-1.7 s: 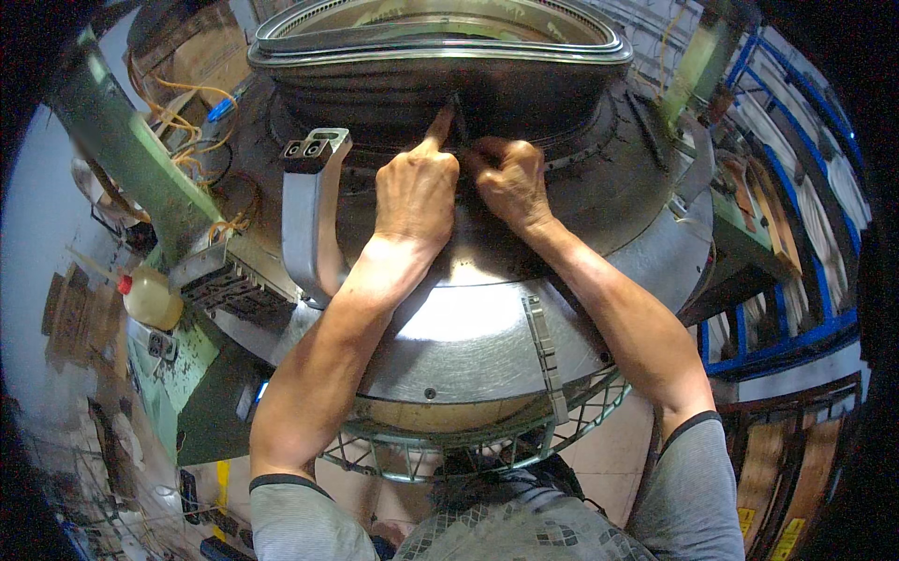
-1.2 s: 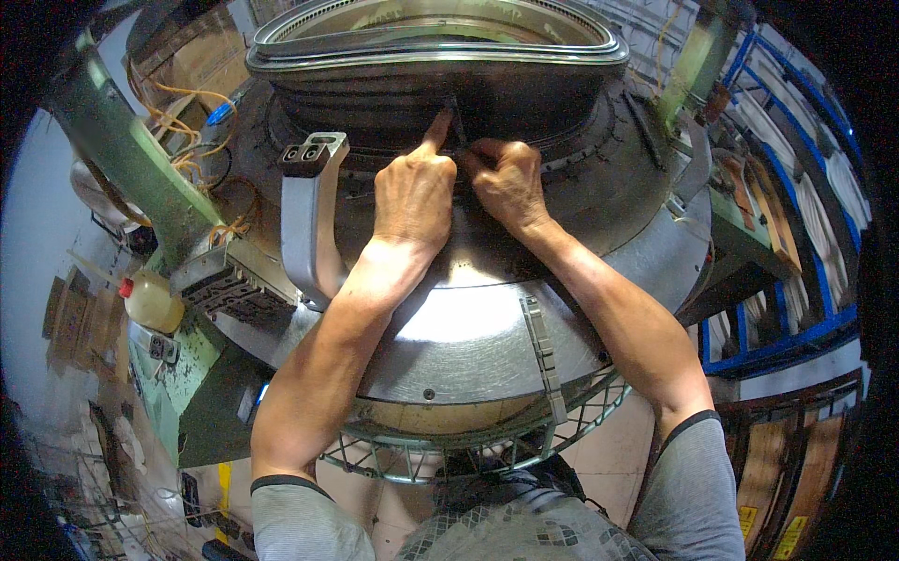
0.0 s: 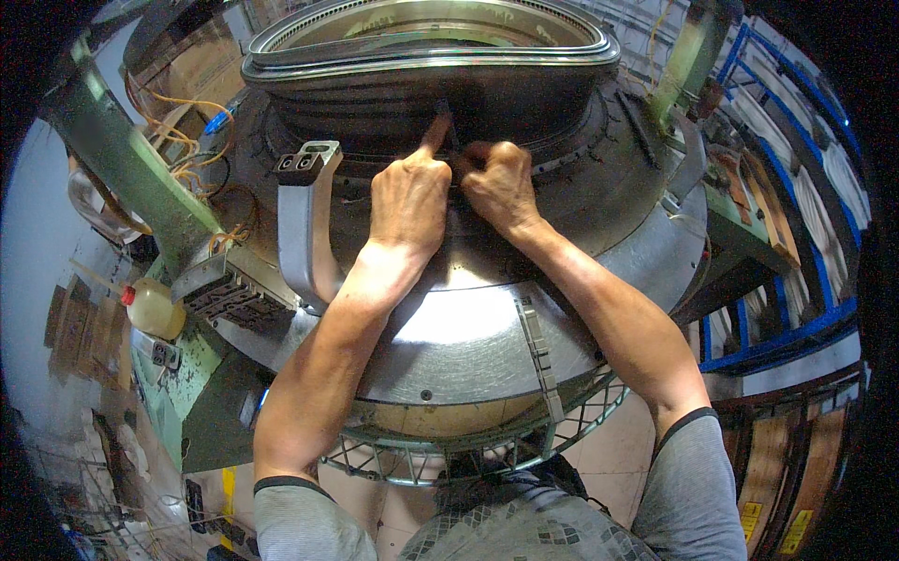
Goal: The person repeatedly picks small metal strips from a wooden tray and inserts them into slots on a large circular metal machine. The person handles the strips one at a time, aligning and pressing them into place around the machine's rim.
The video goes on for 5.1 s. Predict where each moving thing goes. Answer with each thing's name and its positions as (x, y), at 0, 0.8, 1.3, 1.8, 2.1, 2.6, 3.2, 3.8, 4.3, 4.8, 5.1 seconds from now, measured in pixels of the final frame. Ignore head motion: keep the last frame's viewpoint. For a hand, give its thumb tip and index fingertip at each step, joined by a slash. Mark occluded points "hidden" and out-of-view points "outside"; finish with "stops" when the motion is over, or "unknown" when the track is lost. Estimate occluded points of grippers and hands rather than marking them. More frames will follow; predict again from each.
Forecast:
small flat metal strip: (451, 130) (447, 153) hidden hidden hidden hidden (437, 129) (435, 139) (458, 133) stops
left hand: (425, 181)/(431, 176) (417, 184)/(418, 186) (426, 179)/(426, 182) (424, 140)/(426, 143) (422, 140)/(423, 143) (411, 155)/(419, 153) (418, 149)/(426, 126) (449, 155)/(444, 145) (442, 144)/(442, 134) (429, 175)/(437, 167) (429, 168)/(437, 171)
right hand: (462, 167)/(462, 163) (467, 192)/(470, 194) (471, 197)/(470, 201) (446, 129)/(457, 134) (444, 129)/(452, 132) (447, 121)/(463, 122) (450, 105)/(436, 102) (454, 177)/(448, 175) (467, 165)/(468, 159) stops

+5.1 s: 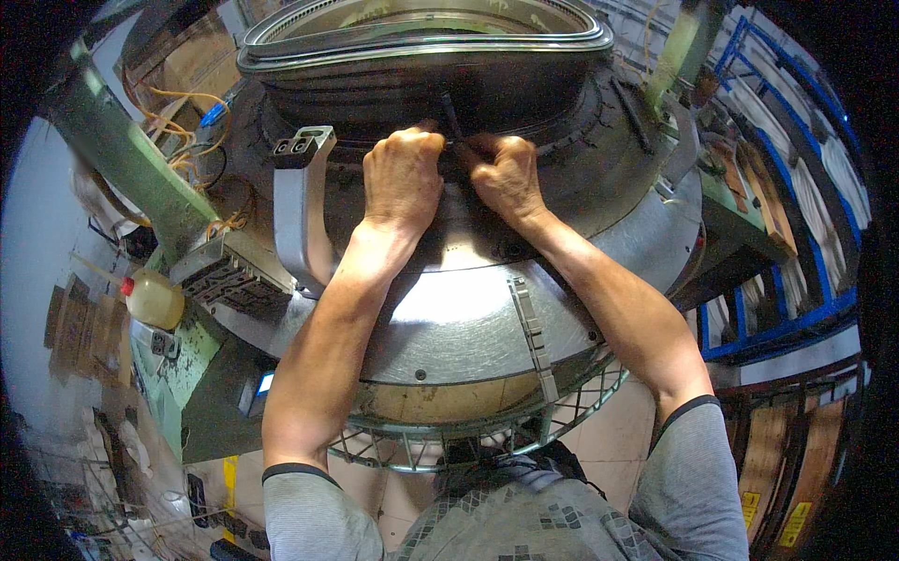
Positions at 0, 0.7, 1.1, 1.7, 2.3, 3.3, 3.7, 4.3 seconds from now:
small flat metal strip: (454, 121) (453, 120) (454, 121) (456, 121) (456, 121) (457, 122) (458, 127) (452, 140)
right hand: (462, 150)/(461, 144) (463, 150)/(463, 143) (463, 149)/(464, 146) (468, 150)/(465, 144) (469, 151)/(466, 145) (473, 152)/(470, 147) (470, 154)/(469, 151) (469, 173)/(465, 176)

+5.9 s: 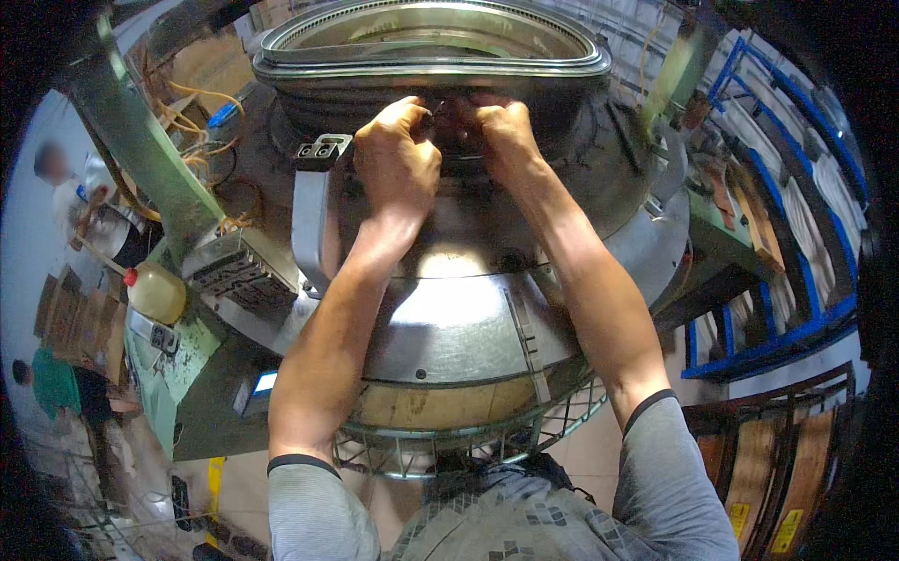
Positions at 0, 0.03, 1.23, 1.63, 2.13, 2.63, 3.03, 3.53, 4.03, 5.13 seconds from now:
small flat metal strip: (437, 114) (436, 114) (455, 141) (477, 131) stops
left hand: (417, 130)/(424, 108) (417, 129)/(424, 108) (458, 155)/(457, 145) (453, 183)/(462, 151) (445, 190)/(445, 189) (449, 193)/(453, 176) stops
right hand: (465, 115)/(448, 105) (466, 116)/(448, 103) (461, 173)/(457, 175) (486, 162)/(481, 160) (480, 161)/(481, 157) (491, 168)/(482, 159) (480, 160)/(481, 154) stops

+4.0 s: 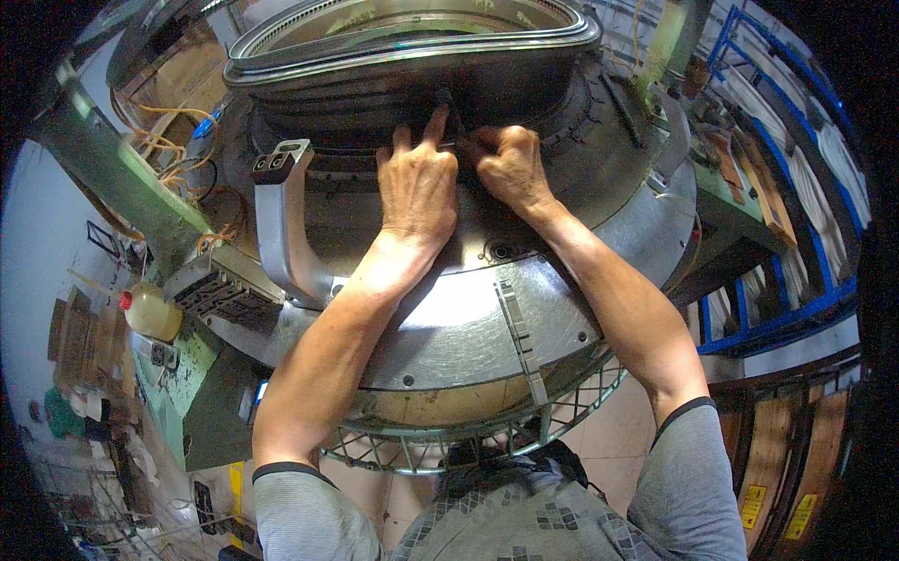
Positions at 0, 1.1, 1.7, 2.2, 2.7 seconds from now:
small flat metal strip: (454, 116) (455, 119) (451, 126) (452, 143) hidden
left hand: (433, 185)/(442, 164) (432, 186)/(441, 166) (429, 169)/(426, 173) (428, 171)/(424, 177) (435, 158)/(434, 161)
right hand: (467, 144)/(466, 139) (471, 145)/(468, 139) (452, 154)/(467, 156) (474, 184)/(479, 186) (475, 176)/(478, 176)

